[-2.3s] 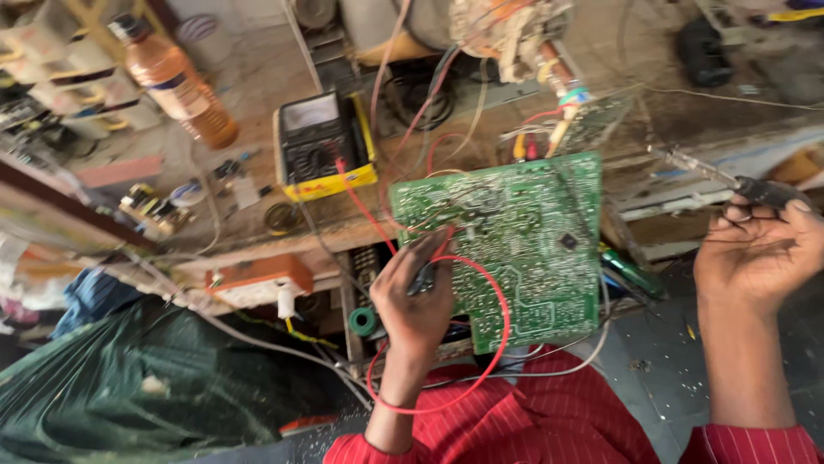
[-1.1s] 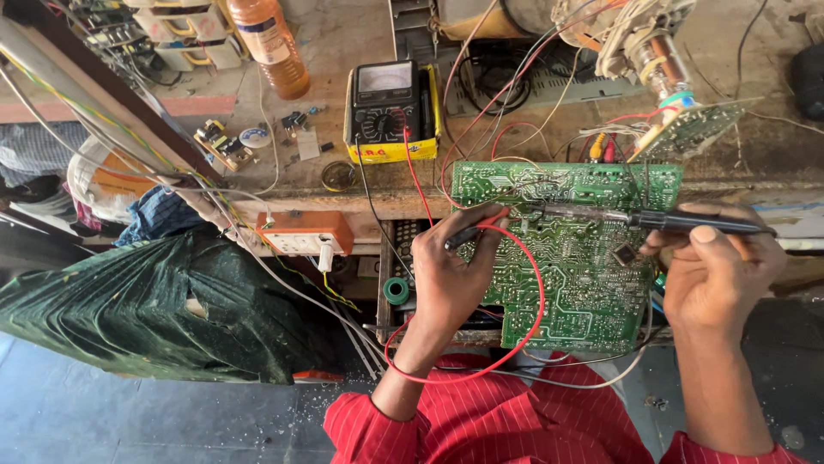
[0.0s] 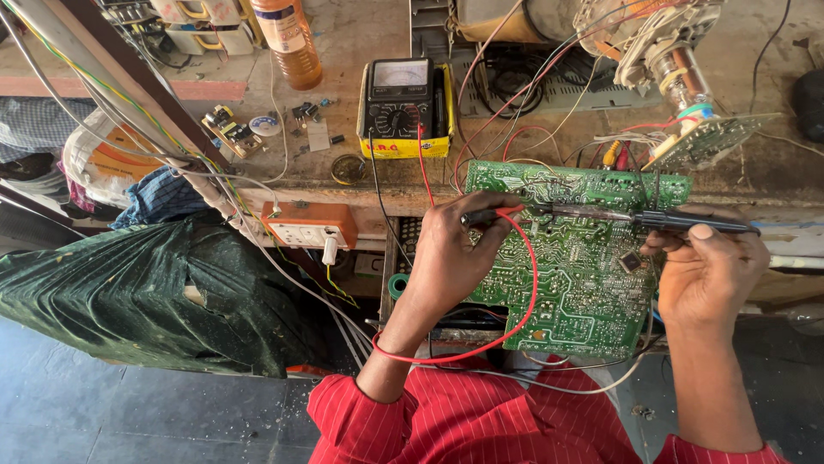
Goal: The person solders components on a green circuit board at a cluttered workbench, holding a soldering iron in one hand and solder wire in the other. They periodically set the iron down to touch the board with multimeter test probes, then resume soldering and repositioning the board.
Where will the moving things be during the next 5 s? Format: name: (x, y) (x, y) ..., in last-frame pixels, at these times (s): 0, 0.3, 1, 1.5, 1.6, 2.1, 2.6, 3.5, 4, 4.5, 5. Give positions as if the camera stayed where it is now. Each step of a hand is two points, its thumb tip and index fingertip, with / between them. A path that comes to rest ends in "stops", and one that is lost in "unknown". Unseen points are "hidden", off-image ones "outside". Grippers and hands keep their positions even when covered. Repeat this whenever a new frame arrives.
red multimeter probe: (496, 214) (496, 215) (499, 222) (503, 179) (506, 169) (514, 148) (518, 147) (526, 146) (528, 148) (531, 164) (516, 174)
left hand: (508, 224)/(515, 199) (506, 227)/(515, 200) (513, 227)/(520, 204) (514, 199)/(517, 192) (515, 192)/(512, 189) (523, 177)/(512, 176) (526, 175)/(513, 170) (532, 178)/(519, 170) (535, 178)/(518, 170) (537, 187)/(529, 175) (522, 199)/(515, 188)
right hand: (698, 235)/(692, 233) (698, 235)/(691, 232) (700, 235)/(695, 234) (712, 231)/(702, 227) (715, 228)/(705, 222) (715, 221)/(705, 216) (713, 223)/(704, 216) (710, 226)/(706, 217) (711, 227)/(707, 218) (714, 244)/(709, 229) (712, 247)/(707, 232)

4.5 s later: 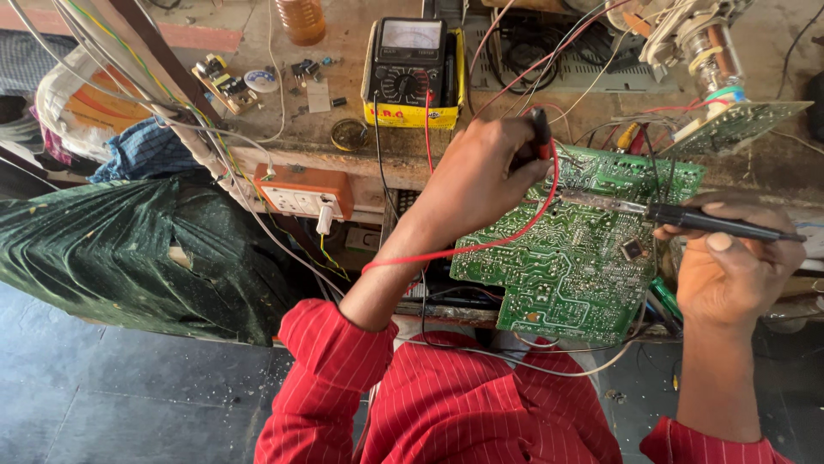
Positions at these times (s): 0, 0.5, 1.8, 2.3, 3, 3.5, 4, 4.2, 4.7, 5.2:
black-handled soldering iron: (667, 214) (665, 215) (625, 232) (619, 230) (617, 230) (618, 230) (619, 228) (619, 229) (624, 231) (616, 234)
red multimeter probe: (543, 142) (527, 152) (483, 232) (490, 237) stops
left hand: (547, 166)/(540, 154) (531, 178)/(524, 166) (496, 231)/(491, 218) (494, 236)/(494, 222) (497, 230)/(495, 221) stops
right hand: (716, 237)/(713, 222) (714, 240)/(711, 225) (666, 258)/(657, 247) (658, 259)/(656, 246) (653, 257)/(654, 243) (653, 258)/(655, 239) (654, 251)/(652, 236) (654, 252)/(653, 237) (654, 256)/(653, 239) (649, 255)/(644, 239)

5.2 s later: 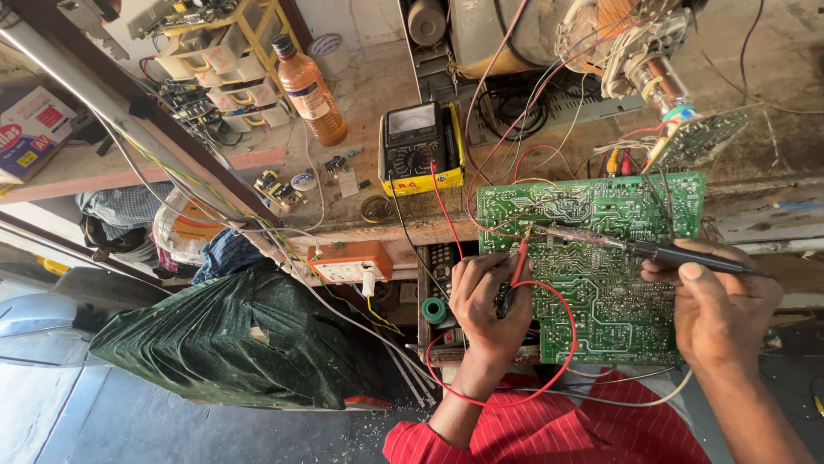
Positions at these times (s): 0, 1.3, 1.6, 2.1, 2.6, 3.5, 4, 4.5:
black-handled soldering iron: (646, 250) (650, 248) (653, 247) (656, 249) (660, 244) (686, 236) (679, 236) (673, 237)
left hand: (524, 270)/(516, 263) (521, 262)/(508, 258) (522, 263)/(510, 255) (524, 263)/(513, 255) (524, 263)/(512, 256) (534, 269)/(525, 256) (536, 273)/(530, 251) (539, 263)/(529, 255)
right hand: (686, 265)/(679, 250) (691, 271)/(686, 256) (698, 275)/(693, 256) (704, 282)/(697, 261) (709, 268)/(701, 255) (742, 258)/(726, 256) (728, 259)/(723, 261) (724, 258)/(713, 256)

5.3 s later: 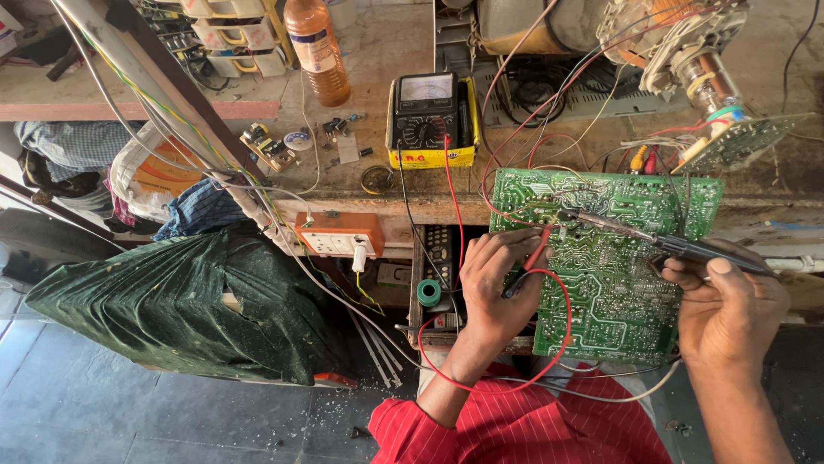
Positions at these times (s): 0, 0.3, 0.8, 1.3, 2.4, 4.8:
red multimeter probe: (530, 262) (531, 260) (533, 261) (532, 260) (525, 262) (521, 345)
left hand: (544, 254)/(539, 242) (545, 253)/(538, 241) (546, 252)/(540, 243) (543, 252)/(538, 241) (540, 254)/(531, 247) (543, 353)/(532, 337)
right hand: (715, 267)/(704, 262) (715, 268)/(703, 263) (715, 269)/(705, 264) (713, 269)/(703, 264) (705, 274)/(687, 262) (765, 317)/(760, 316)

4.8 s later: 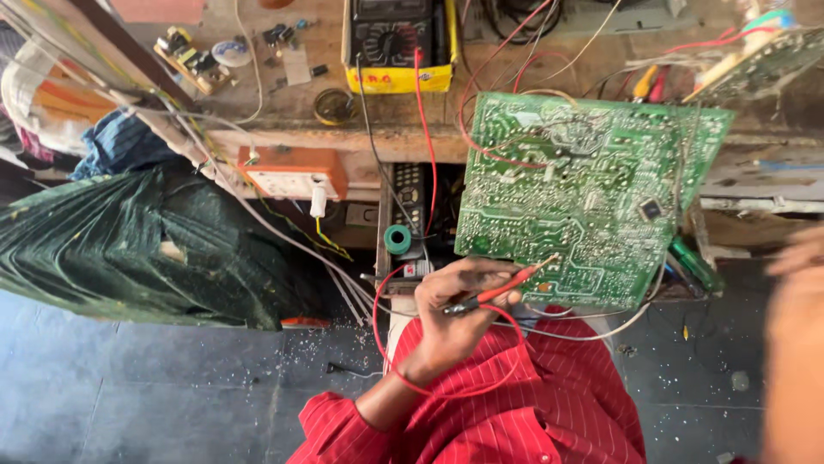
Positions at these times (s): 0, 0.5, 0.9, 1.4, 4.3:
red multimeter probe: (496, 291) (501, 284) (520, 270) (521, 272) (469, 315)
left hand: (517, 299)/(507, 283) (523, 282)/(511, 266) (521, 291)/(519, 265) (527, 287)/(521, 270) (484, 315)/(486, 290)
right hand: (741, 257)/(734, 255) (534, 263)/(526, 257) (542, 254)/(539, 240) (539, 257)/(534, 244) unknown

